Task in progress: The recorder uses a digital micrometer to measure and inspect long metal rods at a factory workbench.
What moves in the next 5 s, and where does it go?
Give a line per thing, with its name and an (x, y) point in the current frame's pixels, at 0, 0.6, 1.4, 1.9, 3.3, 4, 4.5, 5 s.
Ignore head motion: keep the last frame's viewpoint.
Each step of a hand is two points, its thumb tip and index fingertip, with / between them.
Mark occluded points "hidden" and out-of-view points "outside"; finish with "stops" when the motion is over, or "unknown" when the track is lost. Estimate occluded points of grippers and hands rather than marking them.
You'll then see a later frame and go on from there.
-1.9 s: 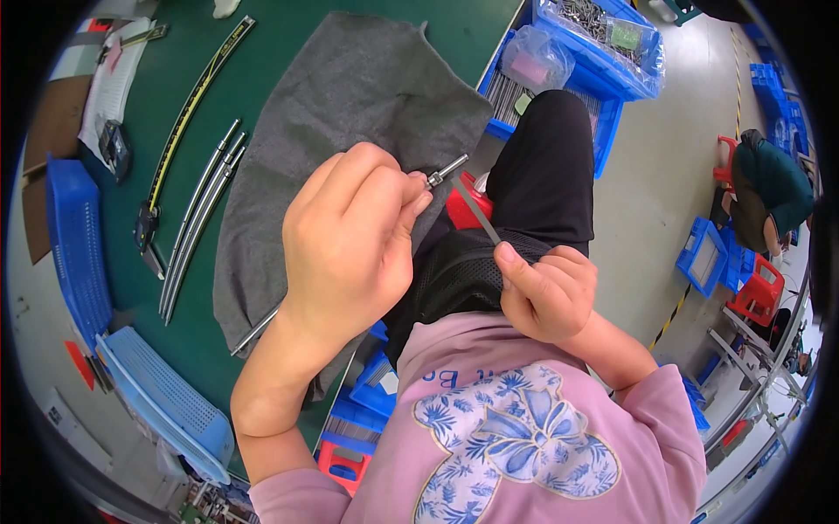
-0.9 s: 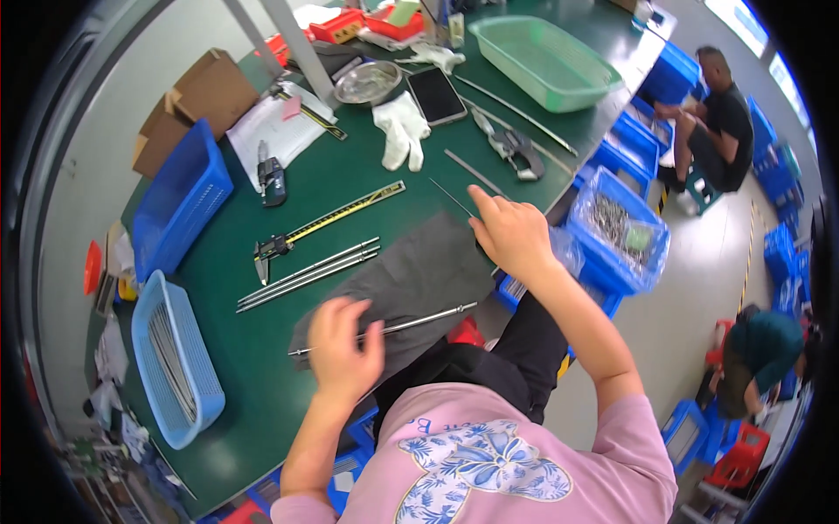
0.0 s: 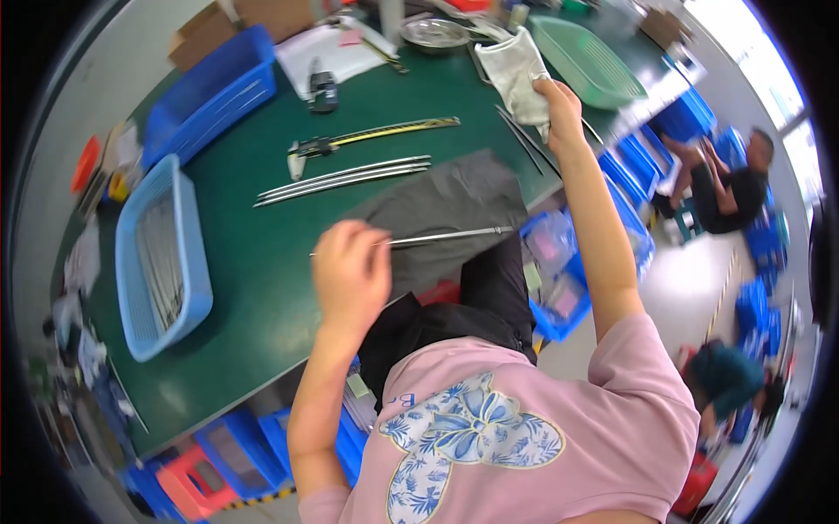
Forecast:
long steel rod: (413, 240) (399, 248) (330, 236) (294, 247) (318, 250) (310, 254) (348, 234) (335, 224)
white cotton glove: (518, 76) (512, 247) (459, 247) (396, 225) (458, 221) (449, 249) (447, 179) (402, 162)
left hand: (387, 245)/(377, 247) (453, 243)/(454, 231) (396, 220)/(403, 207) (353, 224)/(364, 216) (395, 216)/(410, 204) (394, 225)/(407, 217) (397, 197)/(393, 194) (389, 174)/(389, 168)
right hand: (531, 84)/(526, 83) (521, 226)/(520, 223) (439, 205)/(436, 214) (408, 220)/(405, 213) (458, 213)/(447, 197) (445, 205)/(438, 204) (468, 181)/(462, 157) (428, 152)/(420, 148)

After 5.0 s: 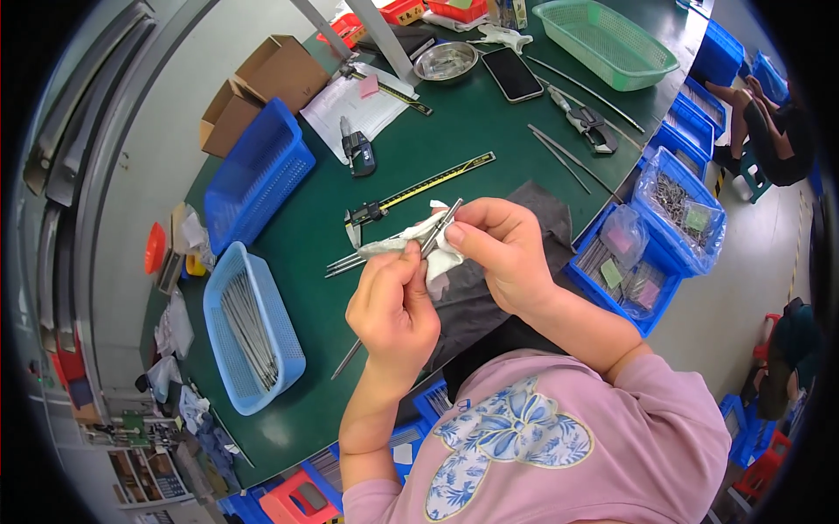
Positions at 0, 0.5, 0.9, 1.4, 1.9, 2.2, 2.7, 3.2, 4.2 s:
long steel rod: (395, 292) (390, 297) (279, 303) (281, 300) (278, 309) (280, 304) (289, 324) (275, 350) (296, 272)
white cotton glove: (430, 245) (428, 265) (438, 228) (414, 267) (411, 325) (421, 324) (427, 342) (431, 344) (479, 162)
left hand: (422, 257)/(420, 255) (411, 267)/(408, 266) (238, 276)/(243, 274) (176, 304)/(179, 294) (174, 317)/(177, 305) (177, 315)/(183, 299) (178, 330)/(171, 318) (165, 367)/(147, 365) (285, 267)/(297, 258)
right hand: (452, 229)/(445, 225) (440, 234)/(435, 233) (460, 191)/(444, 186) (414, 303)/(396, 289) (412, 300)/(412, 293) (418, 295)/(424, 291) (424, 300)/(424, 300) (418, 310)/(424, 302) (503, 135)/(501, 123)

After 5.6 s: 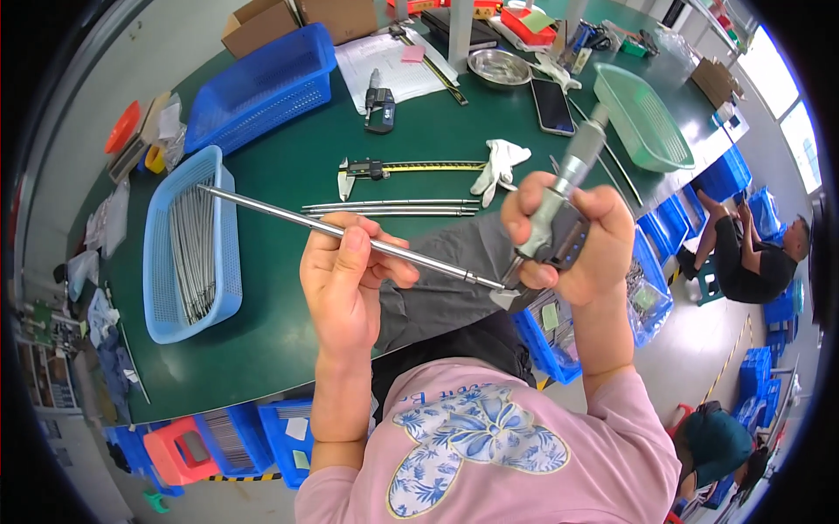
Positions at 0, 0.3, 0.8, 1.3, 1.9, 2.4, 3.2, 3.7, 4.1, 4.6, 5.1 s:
long steel rod: (351, 236) (363, 248) (365, 247) (367, 249) (365, 257) (362, 259) (366, 263) (344, 261) (403, 278) (381, 264) (358, 289)
gray digital micrometer: (553, 220) (541, 228) (539, 233) (534, 237) (519, 237) (515, 245) (516, 244) (520, 230) (520, 192) (520, 206) (506, 261)
left hand: (346, 228)/(368, 226) (356, 241)/(375, 238) (364, 239)/(383, 238) (363, 240)/(379, 239) (349, 241)/(365, 243) (351, 244)/(365, 244) (346, 242)/(365, 245) (338, 255)/(363, 251) (355, 329)/(402, 341) (299, 284)/(359, 250) (390, 284)/(404, 269)
right hand: (599, 182)/(533, 198) (587, 154)/(509, 207) (576, 163)/(504, 211) (586, 163)/(505, 210) (558, 170)/(480, 225) (548, 181)/(478, 221) (550, 181)/(478, 231) (537, 180)/(483, 208) (511, 173)/(501, 162) (503, 201)/(502, 180) (498, 247)/(481, 242)

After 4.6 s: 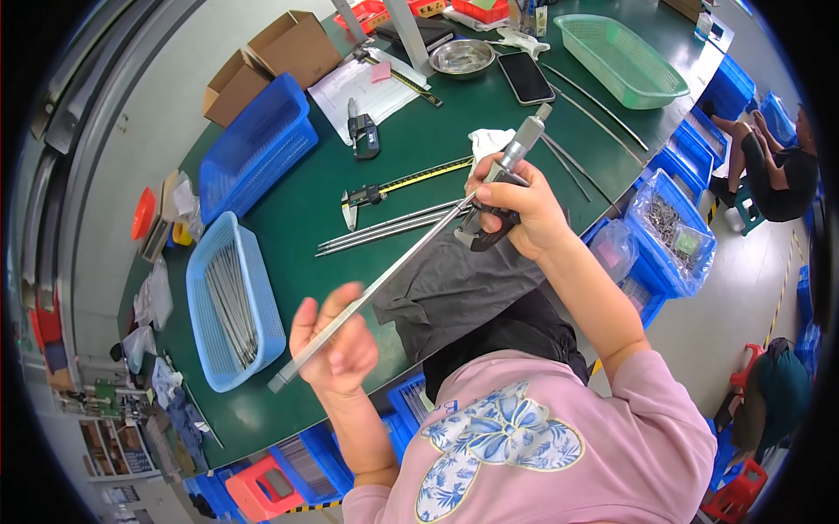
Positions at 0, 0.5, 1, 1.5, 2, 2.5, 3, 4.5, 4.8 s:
long steel rod: (378, 284) (359, 312) (374, 311) (372, 309) (370, 307) (366, 308) (370, 310) stops
gray digital micrometer: (499, 191) (492, 252) (503, 242) (493, 247) (492, 249) (473, 253) (476, 257) (483, 268) (484, 263)
left hand: (312, 318)/(356, 276) (384, 302)/(398, 284) (395, 308)/(422, 305) (402, 308)/(424, 307) (404, 307)/(424, 305) (390, 309)/(410, 307) (388, 312)/(408, 312) stops
right hand: (480, 192)/(477, 171) (478, 241)/(466, 240) (522, 157)/(461, 232) (504, 168)/(451, 242) (499, 174)/(452, 248) (490, 176)/(436, 257) (490, 185)/(438, 260) (498, 188)/(440, 268) (499, 189)/(442, 268)

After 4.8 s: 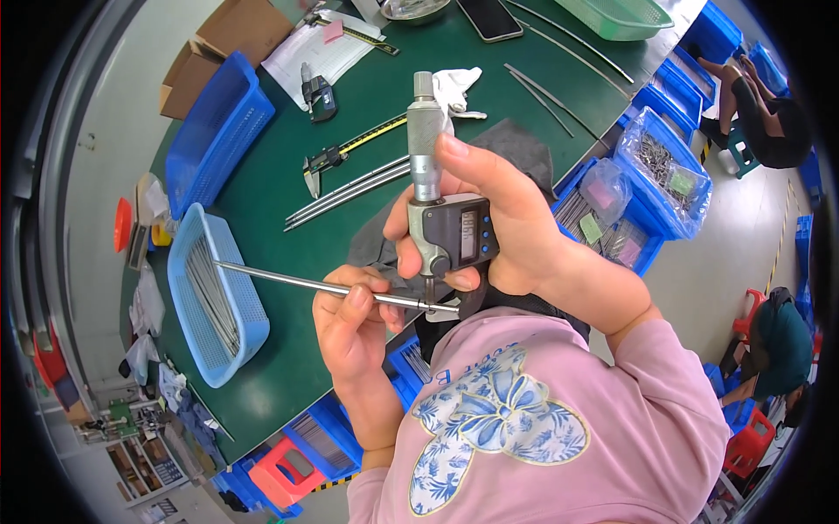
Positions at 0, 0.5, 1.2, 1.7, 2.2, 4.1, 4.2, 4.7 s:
long steel rod: (336, 288) (223, 192) (210, 166) hidden hidden hidden hidden hidden
white cotton glove: (455, 90) (455, 90) (455, 90) (455, 90) (456, 122) (413, 190) (412, 191) (422, 203)
gray digital micrometer: (442, 220) (542, 154) (653, 188) (519, 86) (453, 95) (455, 151) (456, 151) (458, 159)
long steel rod: (361, 179) (361, 179) (361, 179) (361, 179) (363, 189) (322, 274) stops
left hand: (351, 290)/(375, 287) (263, 204)/(275, 213) (187, 173)/(188, 175) (373, 171)/(372, 162) (409, 174)/(404, 165) (398, 213)/(401, 210) (400, 214)/(402, 211) (405, 224)/(407, 222)
right hand: (449, 129)/(395, 230) (570, 101)/(514, 136) (677, 163)/(640, 152) (497, 108)/(519, 105) (468, 110)/(459, 91) (438, 178)/(435, 154) (438, 181)/(435, 157) (439, 192)/(435, 169)

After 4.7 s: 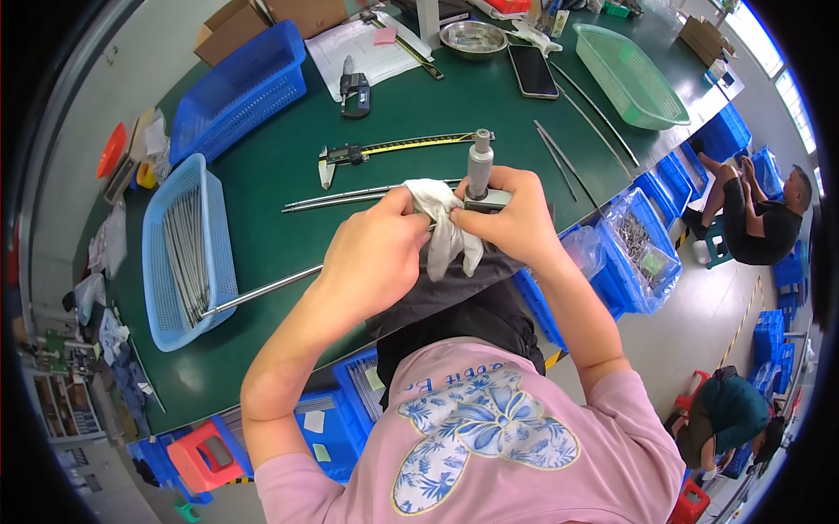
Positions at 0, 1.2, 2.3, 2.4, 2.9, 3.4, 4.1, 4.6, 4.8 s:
white cotton glove: (443, 223) (437, 197) (412, 251) (410, 255) (410, 308) (395, 328) (493, 130) stops
gray digital micrometer: (482, 194) (480, 189) (462, 226) (462, 231) (418, 254) (389, 260) (453, 228) (502, 217) (519, 214)
long steel rod: (330, 266) (402, 247) (256, 246) (254, 245) (249, 250) (271, 233) (279, 236) (316, 269) (341, 263)
left hand: (420, 238)/(420, 237) (412, 224)/(422, 247) (116, 218)/(123, 203) (115, 223)/(123, 205) (118, 200)/(124, 191) (125, 199)/(124, 203) (156, 231)/(157, 211) (373, 268)/(387, 255) (392, 272)/(406, 265)
right hand: (458, 218)/(458, 196) (437, 209)/(443, 179) (420, 251)/(425, 226) (420, 257)/(424, 234) (402, 298)/(392, 272) (387, 294)/(370, 280) (425, 245)/(424, 220) (502, 200)/(471, 204) (565, 143)/(483, 194)

